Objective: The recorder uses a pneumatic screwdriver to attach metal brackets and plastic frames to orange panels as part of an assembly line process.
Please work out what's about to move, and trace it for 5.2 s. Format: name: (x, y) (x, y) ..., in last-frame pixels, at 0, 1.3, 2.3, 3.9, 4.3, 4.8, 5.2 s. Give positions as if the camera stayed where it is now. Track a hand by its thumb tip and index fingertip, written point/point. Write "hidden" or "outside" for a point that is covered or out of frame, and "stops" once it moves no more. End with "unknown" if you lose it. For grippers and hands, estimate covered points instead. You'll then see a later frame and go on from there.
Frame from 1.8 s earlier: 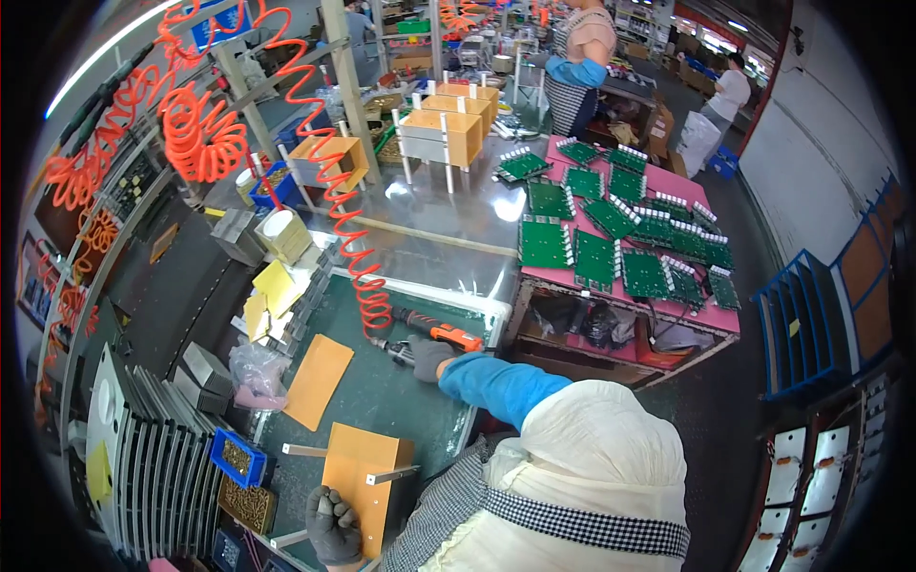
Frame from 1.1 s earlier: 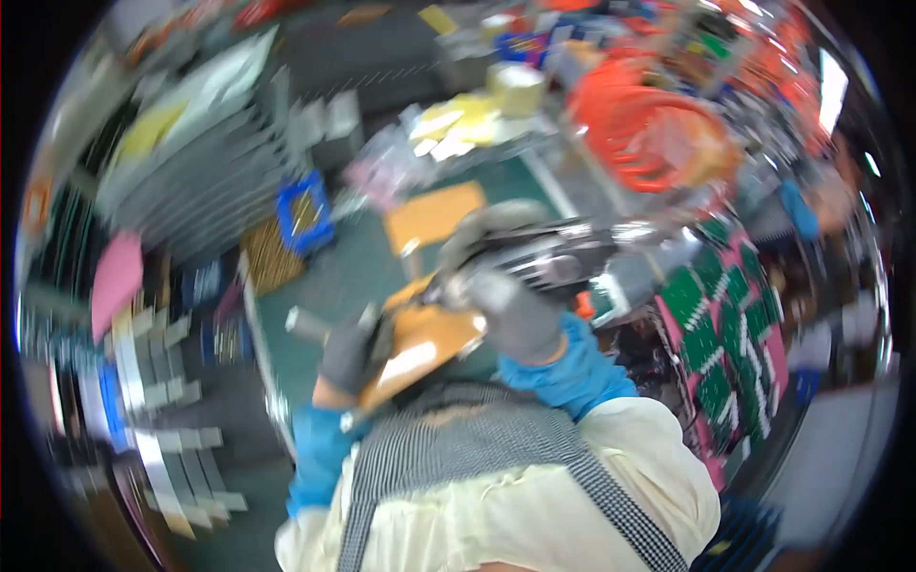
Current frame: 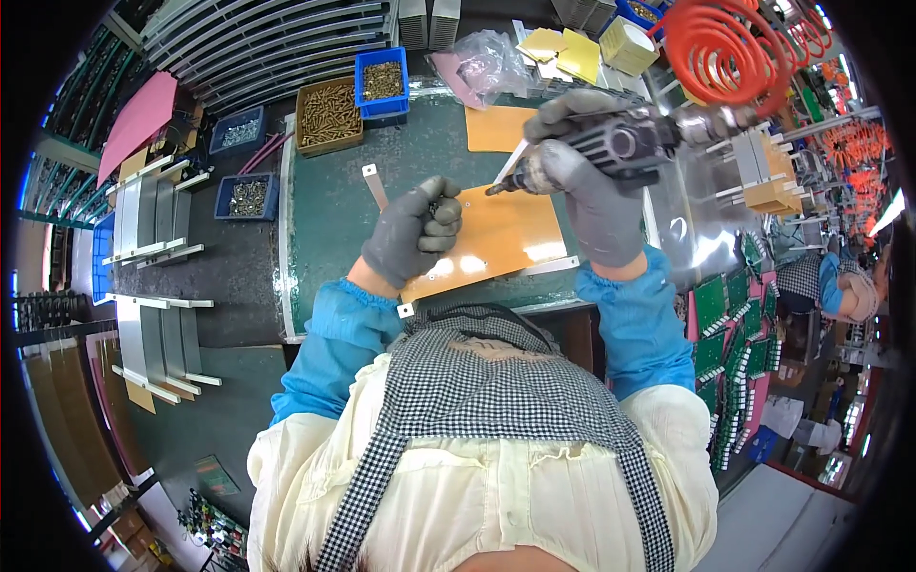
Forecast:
pneumatic screwdriver: (608, 147) (517, 123) (588, 121) (472, 236) (546, 235) (618, 198) (610, 199)
metal bracket assembly with orange panel: (487, 240) (487, 240) (487, 240) (450, 279) (474, 241) stops
handful of small screws: (434, 209) hidden hidden hidden (450, 198) hidden hidden
left hand: (436, 181)/(457, 190) (434, 188)/(452, 178) (438, 182)/(453, 191) (451, 199)/(466, 175) (442, 183)/(463, 165) (446, 178)/(461, 186) (434, 172)/(455, 198)
right hand: (554, 155)/(575, 103) (463, 173)/(467, 120) (570, 110)/(578, 61) (404, 274)/(412, 216) (471, 246)/(490, 169) (589, 165)/(631, 129) (569, 168)/(611, 127)

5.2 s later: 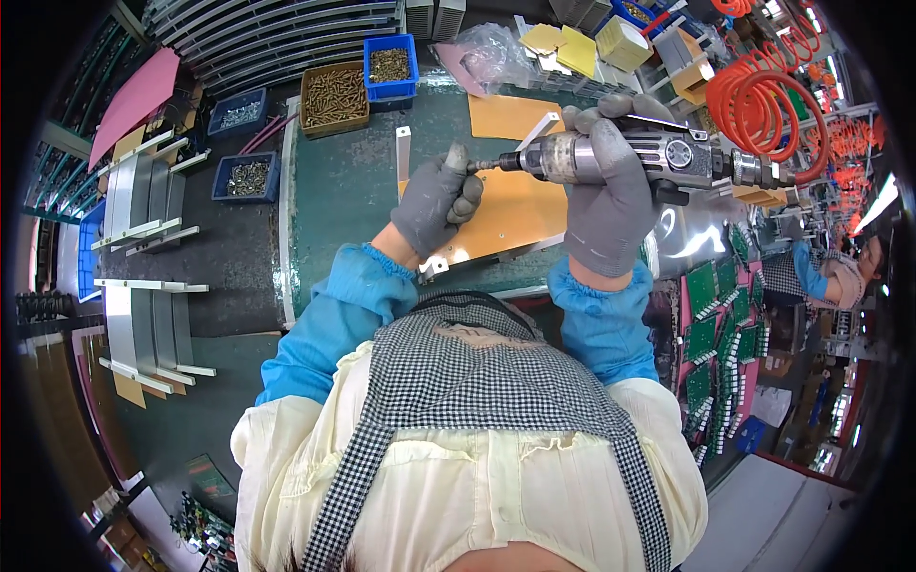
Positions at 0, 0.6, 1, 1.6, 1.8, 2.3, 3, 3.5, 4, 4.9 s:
pneumatic screwdriver: (637, 159) (613, 190) (600, 196) (566, 180) (617, 184) (643, 167) (618, 178) (593, 122) (474, 108) (699, 81)
metal bracket assembly with orange panel: (494, 210) (494, 210) (494, 210) (494, 210) (494, 210) (494, 210) (494, 210) (479, 211) (465, 210) (483, 206)
left hand: (456, 143)/(473, 171) (475, 175)/(489, 163) (478, 159)/(489, 160) (479, 159)/(493, 164) (481, 161)/(494, 160) (478, 156)/(489, 179) (464, 145)/(485, 165) (515, 198)/(522, 209) (517, 201)/(519, 210) (511, 188)/(521, 200)
right hand: (603, 131)/(636, 99) (567, 182)/(598, 144) (554, 186)/(588, 154) (522, 188)/(549, 144) (562, 175)/(591, 128) (627, 141)/(659, 110) (590, 150)/(637, 119) (563, 95)/(591, 66) (455, 110)/(481, 70) (660, 54)/(665, 36)

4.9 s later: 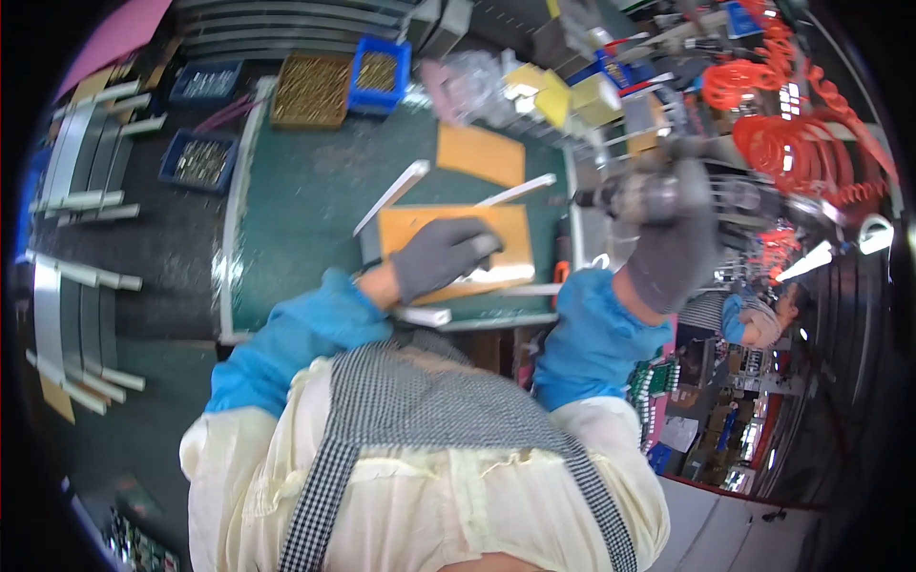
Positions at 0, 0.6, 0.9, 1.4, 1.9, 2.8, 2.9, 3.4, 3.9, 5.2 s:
pneumatic screwdriver: (694, 197) (526, 250) (548, 242) stops
metal bracket assembly with orange panel: (455, 252) (460, 252) (460, 252) (446, 256) (467, 227) (499, 210) (496, 218) (473, 222) (470, 219) (533, 225)
flat orange panel: (479, 154) (479, 154) (479, 154) (479, 154) (479, 154) (479, 154) (479, 154) (479, 154) (468, 159) (602, 145)
left hand: (493, 243)/(496, 253) (319, 213)/(338, 204) (310, 237)/(323, 247) (352, 252)/(363, 251) (358, 191)/(371, 196) (369, 215)/(372, 211) (371, 223)/(371, 220) (377, 227)/(375, 219) (380, 218)/(379, 214) (508, 185)/(474, 131)
right hand: (676, 174)/(681, 154) (519, 256)/(525, 245) (485, 234)/(475, 236) (458, 237)/(438, 239) (476, 196)/(451, 192) (495, 235)/(504, 208) (498, 237)/(507, 214) (499, 180)/(503, 140) (491, 188)/(487, 152) (596, 161)/(591, 134)

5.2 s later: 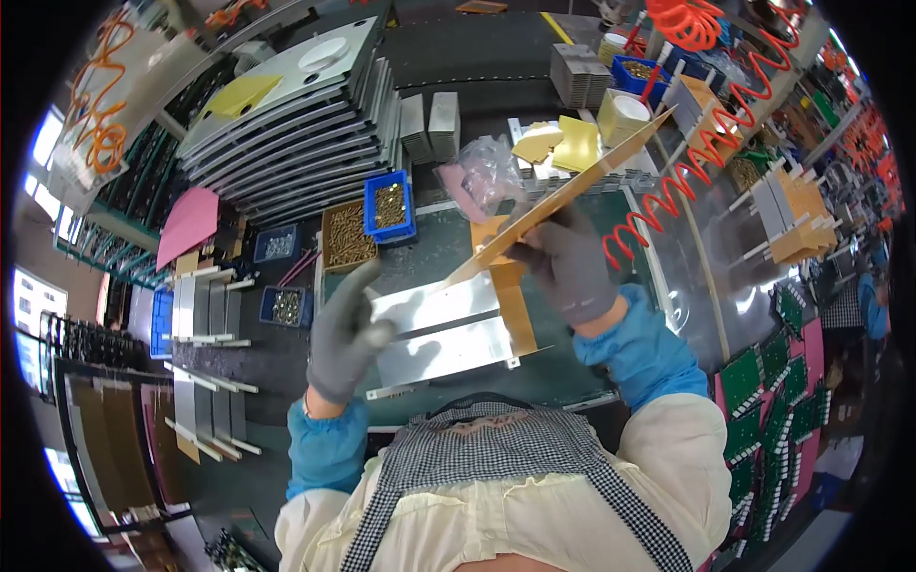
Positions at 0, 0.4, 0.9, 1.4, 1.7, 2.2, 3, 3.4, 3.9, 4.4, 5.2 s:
pneumatic screwdriver: (586, 320) (586, 320) (586, 320) (586, 320) (586, 320) (586, 320) (586, 320) (586, 320) (586, 320) (586, 320) (647, 298)
metal bracket assembly with orange panel: (444, 332) (444, 332) (444, 332) (428, 351) (428, 347) (433, 346) (431, 345) (448, 359) stops
flat orange panel: (558, 197) (430, 274) (451, 325) (437, 334) (440, 331) (441, 327) (439, 327) (440, 327) (438, 347) (468, 320) (468, 320)
left hand: (389, 320)/(376, 273) (351, 308)/(360, 288) (362, 320)/(352, 298) (366, 297)/(387, 292) (372, 326)/(379, 306) (374, 341)/(389, 321) (367, 341)/(394, 321) (367, 339)/(385, 328) (410, 307)/(430, 296) (418, 305)/(436, 294) (411, 291)/(425, 293)
right hand: (533, 231)/(523, 199) (570, 263)/(557, 213) (533, 304)/(549, 257) (455, 375)/(408, 304) (459, 372)/(415, 296) (456, 366)/(413, 294) (455, 365)/(413, 295) (455, 369)/(413, 297) (455, 373)/(428, 311) (549, 312)/(541, 252) (640, 316)/(639, 275)

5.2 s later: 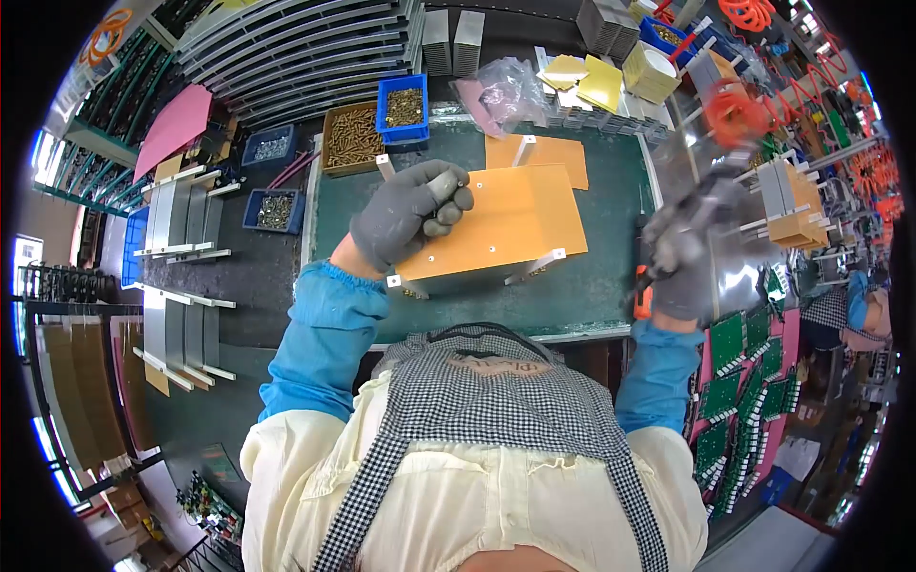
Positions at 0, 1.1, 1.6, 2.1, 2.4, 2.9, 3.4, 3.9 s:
pneumatic screwdriver: (687, 222) (596, 129) (578, 108) (517, 75) (515, 82) (503, 82) (514, 69) (564, 107)
left hand: (450, 175)/(462, 181) (457, 169)/(475, 182) (444, 163)/(459, 170) (444, 165)/(462, 162) (443, 165)/(457, 167) (437, 156)/(454, 170) (426, 148)/(447, 171) (424, 144)/(445, 173)
right hand: (678, 238)/(676, 202) (560, 112)/(586, 69) (515, 109)/(547, 77) (459, 114)/(478, 67) (461, 112)/(478, 69) (459, 108)/(468, 62) (451, 83)/(462, 34) (547, 77)/(576, 16)

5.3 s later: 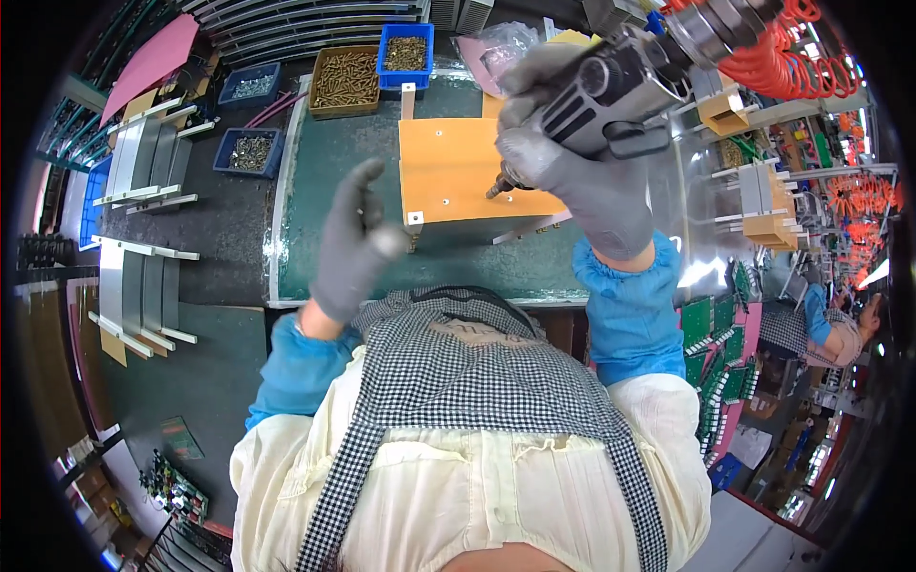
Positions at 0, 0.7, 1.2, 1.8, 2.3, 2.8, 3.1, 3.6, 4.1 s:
pneumatic screwdriver: (594, 97) (598, 120) (561, 107) (555, 80) (594, 109) (611, 110) (623, 111) (668, 131) (658, 126)
handful of small screws: hidden hidden hidden hidden (356, 205) (360, 179) (373, 175) hidden hidden
left hand: (409, 214)/(384, 170) (446, 218)/(413, 178) (446, 220)/(414, 176) (438, 231)/(419, 185) (341, 196)/(362, 172) (334, 148)/(379, 138) (354, 159)/(384, 143) (390, 137)/(414, 126) (408, 139)/(428, 133)
right hand: (511, 143)/(523, 77) (511, 136)/(542, 47) (475, 137)/(493, 52) (477, 109)/(478, 22) (561, 87)/(597, 8) (585, 87)/(627, 11) (605, 80)/(645, 18) (652, 98)/(694, 51) (638, 91)/(676, 45)

